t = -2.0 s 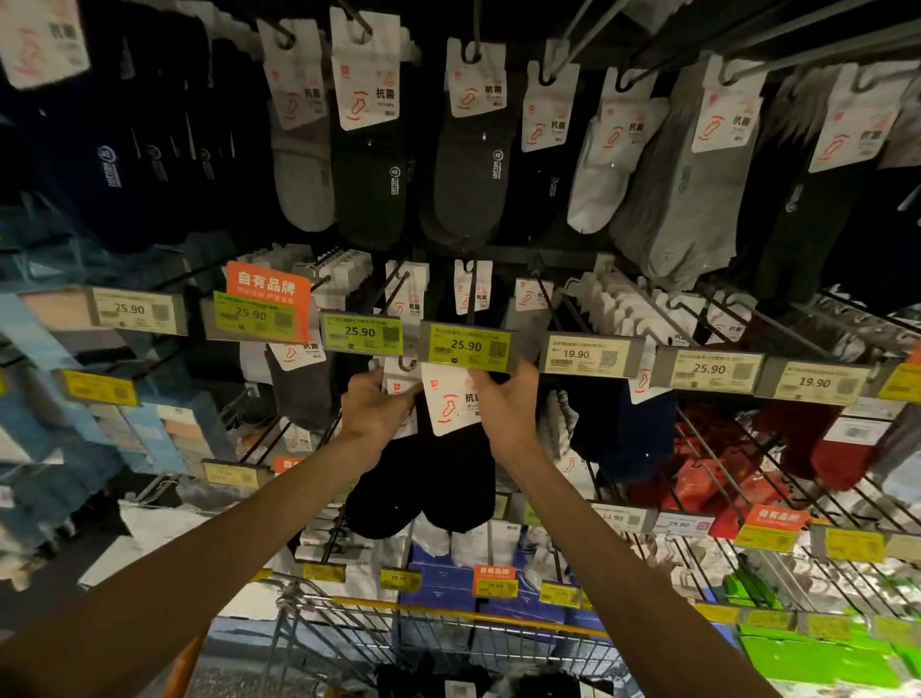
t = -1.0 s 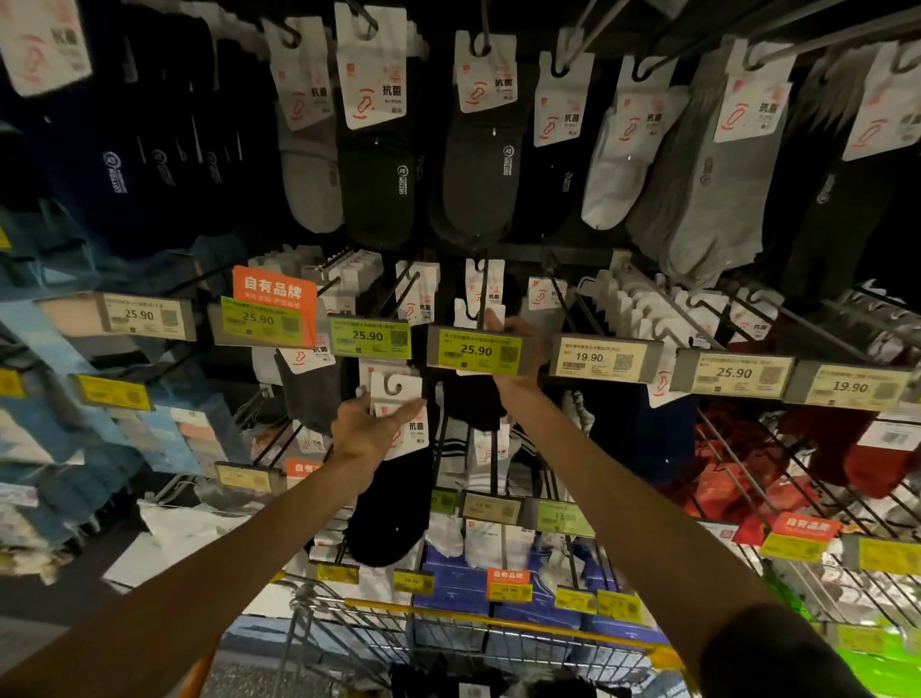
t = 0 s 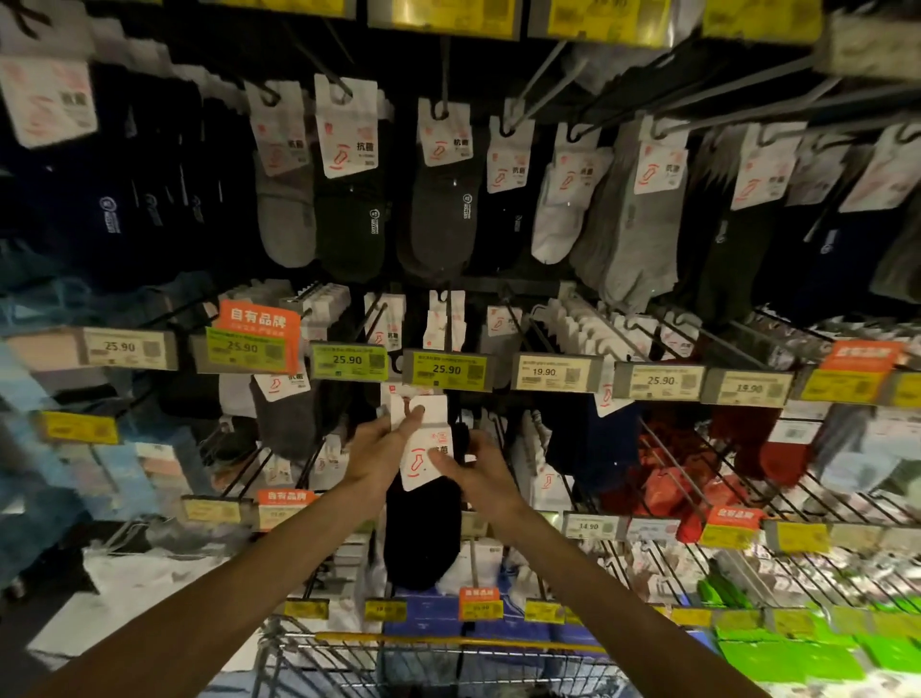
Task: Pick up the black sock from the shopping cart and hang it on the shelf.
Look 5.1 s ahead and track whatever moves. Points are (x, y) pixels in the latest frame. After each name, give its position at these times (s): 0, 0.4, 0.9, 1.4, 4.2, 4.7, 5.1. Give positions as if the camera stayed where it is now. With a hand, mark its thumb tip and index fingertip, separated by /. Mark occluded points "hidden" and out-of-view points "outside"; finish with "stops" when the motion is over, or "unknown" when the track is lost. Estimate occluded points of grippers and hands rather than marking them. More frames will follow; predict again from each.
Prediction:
black sock pack with white card: (423, 504) (441, 512) (442, 470) (436, 475) (444, 367) stops
gray striped sock pack: (387, 417) (373, 488) (379, 478) (384, 470) (408, 450) (455, 594) (451, 694)
left hand: (421, 410)/(423, 414) (386, 432)/(395, 443) (406, 428)/(414, 437) (409, 425)/(420, 425) (409, 441)/(412, 404) (455, 597)/(455, 540) (447, 669)/(450, 649)
right hand: (427, 454)/(445, 444) (445, 483)/(464, 463) (452, 437)/(472, 418) (449, 429)/(462, 404) (466, 398)/(457, 392) (472, 568)/(474, 550) (470, 670)/(478, 660)

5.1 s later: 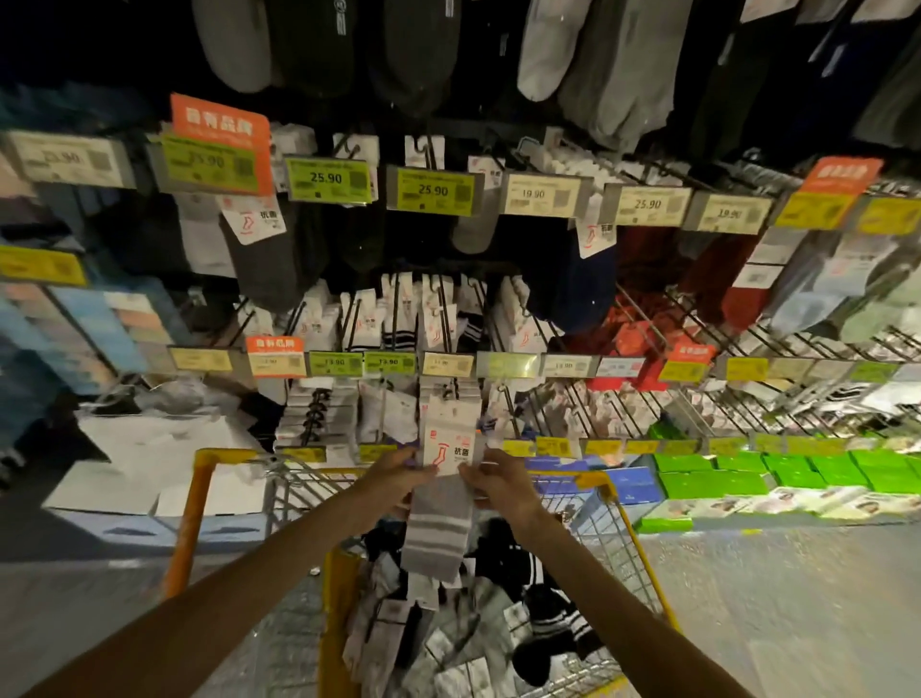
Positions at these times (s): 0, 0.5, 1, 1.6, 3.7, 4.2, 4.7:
gray striped sock pack: (443, 492) (441, 475) (438, 459) (430, 444) (436, 349) stops
left hand: (440, 470)/(441, 458) (442, 443)/(433, 424) (446, 418)/(448, 405) (437, 391)/(438, 380) (429, 468)/(432, 456) unknown
right hand: (460, 471)/(465, 466) (460, 430)/(465, 428) (454, 410)/(460, 399) (451, 385)/(450, 379) (468, 498)/(462, 492) (461, 640)/(452, 616) (428, 622)/(424, 589)

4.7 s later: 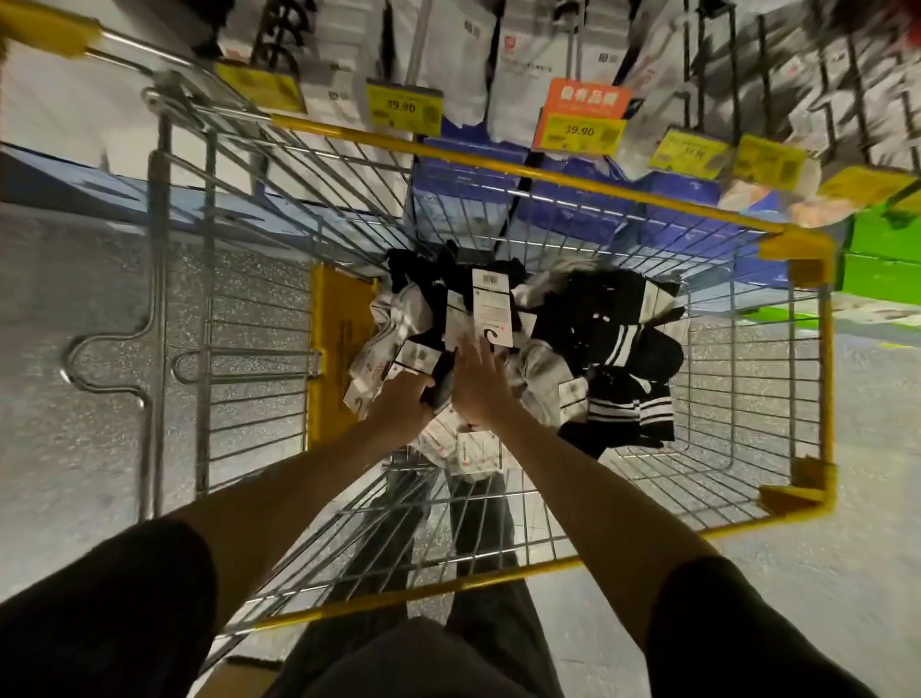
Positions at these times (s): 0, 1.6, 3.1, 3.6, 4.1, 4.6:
black sock pack with white card: hidden hidden hidden (472, 379) (483, 326) (588, 228)
black sock pack with white card: hidden (489, 301) (398, 331) (385, 336) (407, 302) (264, 222)
black sock pack with white card: (417, 374) (415, 360) (370, 338) (355, 345) (359, 297) (115, 282)
left hand: (426, 404)/(429, 380) (424, 353)/(426, 326) (417, 311)/(408, 298) (398, 309)/(386, 295) (424, 247)/(433, 221) (355, 9)/outside
right hand: (459, 383)/(460, 344) (486, 334)/(481, 300) (386, 390)/(417, 347) (478, 375)/(480, 356) (555, 350)/(575, 355) unknown

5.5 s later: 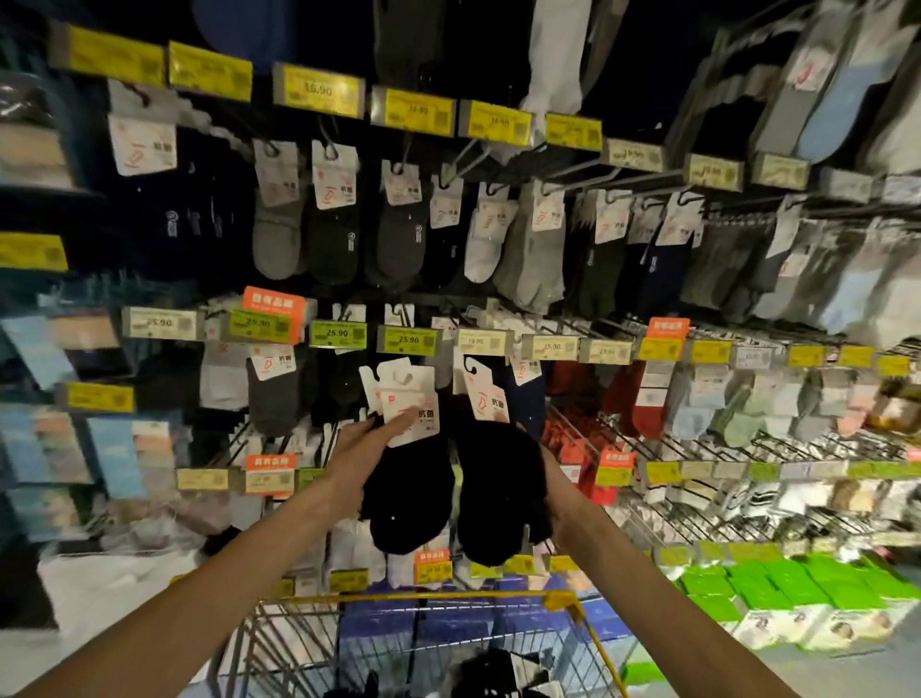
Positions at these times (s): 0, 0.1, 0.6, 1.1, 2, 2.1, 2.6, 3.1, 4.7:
black sock pack with white card: (497, 468) (497, 464) (444, 498) (440, 500) (436, 421) (427, 417) (411, 419) (406, 413) (405, 329)
black sock pack with white card: (410, 463) (409, 459) (400, 492) (389, 493) (385, 433) (376, 430) (363, 427) (359, 422) (363, 430)
black sock pack with white card: (377, 463) (375, 459) (368, 492) (359, 495) (363, 438) (354, 435) (340, 432) (337, 426) (343, 432)
left hand: (415, 416)/(413, 427) (415, 406)/(409, 417) (420, 430)/(427, 444) (411, 441)/(407, 442) (397, 399)/(392, 397) (387, 396)/(382, 393) (380, 394)/(377, 391) (378, 383)/(372, 383) (375, 399)/(371, 405)
right hand: (499, 432)/(482, 448) (502, 418)/(489, 427) (439, 438)/(450, 420) (433, 455)/(431, 451) (422, 388)/(428, 375) (415, 383)/(420, 371) (408, 391)/(414, 375) (407, 380)/(415, 365) (411, 377)/(406, 379)

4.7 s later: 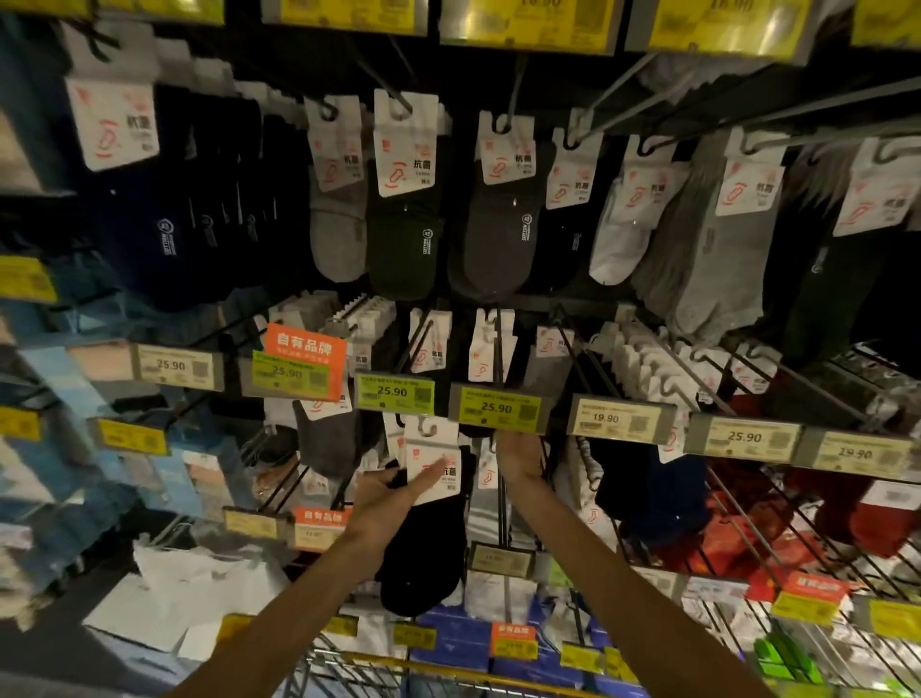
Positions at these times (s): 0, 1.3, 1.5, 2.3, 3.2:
black sock pack with white card: (426, 518) (486, 509) (481, 502) (489, 422) (492, 383)
black sock pack with white card: (399, 518) (428, 507) (429, 502) (421, 508) (479, 523)
left hand: (446, 473)/(441, 476) (443, 467)/(442, 492) (448, 467)/(444, 486) (435, 484)/(434, 491) (491, 513)/(496, 508)
right hand: (501, 429)/(494, 427) (498, 470)/(510, 448) (494, 449)/(505, 438) (508, 406)/(504, 408) (501, 496)/(491, 475)

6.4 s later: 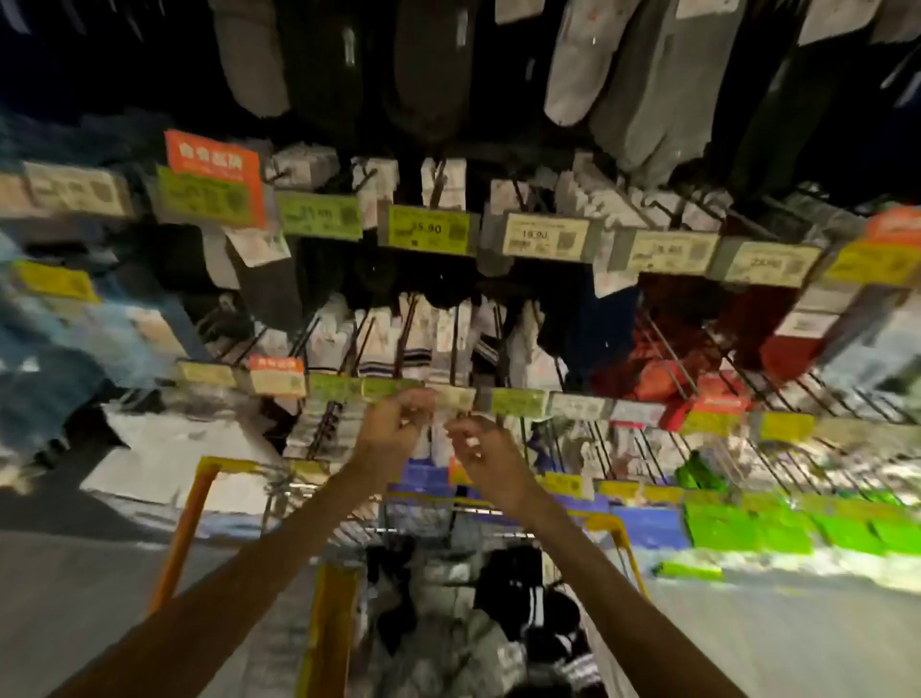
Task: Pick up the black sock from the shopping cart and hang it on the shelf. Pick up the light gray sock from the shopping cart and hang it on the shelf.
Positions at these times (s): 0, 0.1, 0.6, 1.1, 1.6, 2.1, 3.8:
light gray sock pack: hidden hidden (476, 670) (476, 670) (454, 672) (464, 675) (454, 646)
left hand: (419, 416)/(438, 401) (427, 476)/(439, 464) (400, 679)/(399, 657) outside outside (444, 666)/(445, 656) (422, 674)/(434, 658)
right hand: (464, 444)/(453, 434) (477, 498)/(465, 485) outside/(490, 690) outside/(468, 692) outside/(430, 694) (477, 674)/(471, 673) (462, 639)/(458, 644)

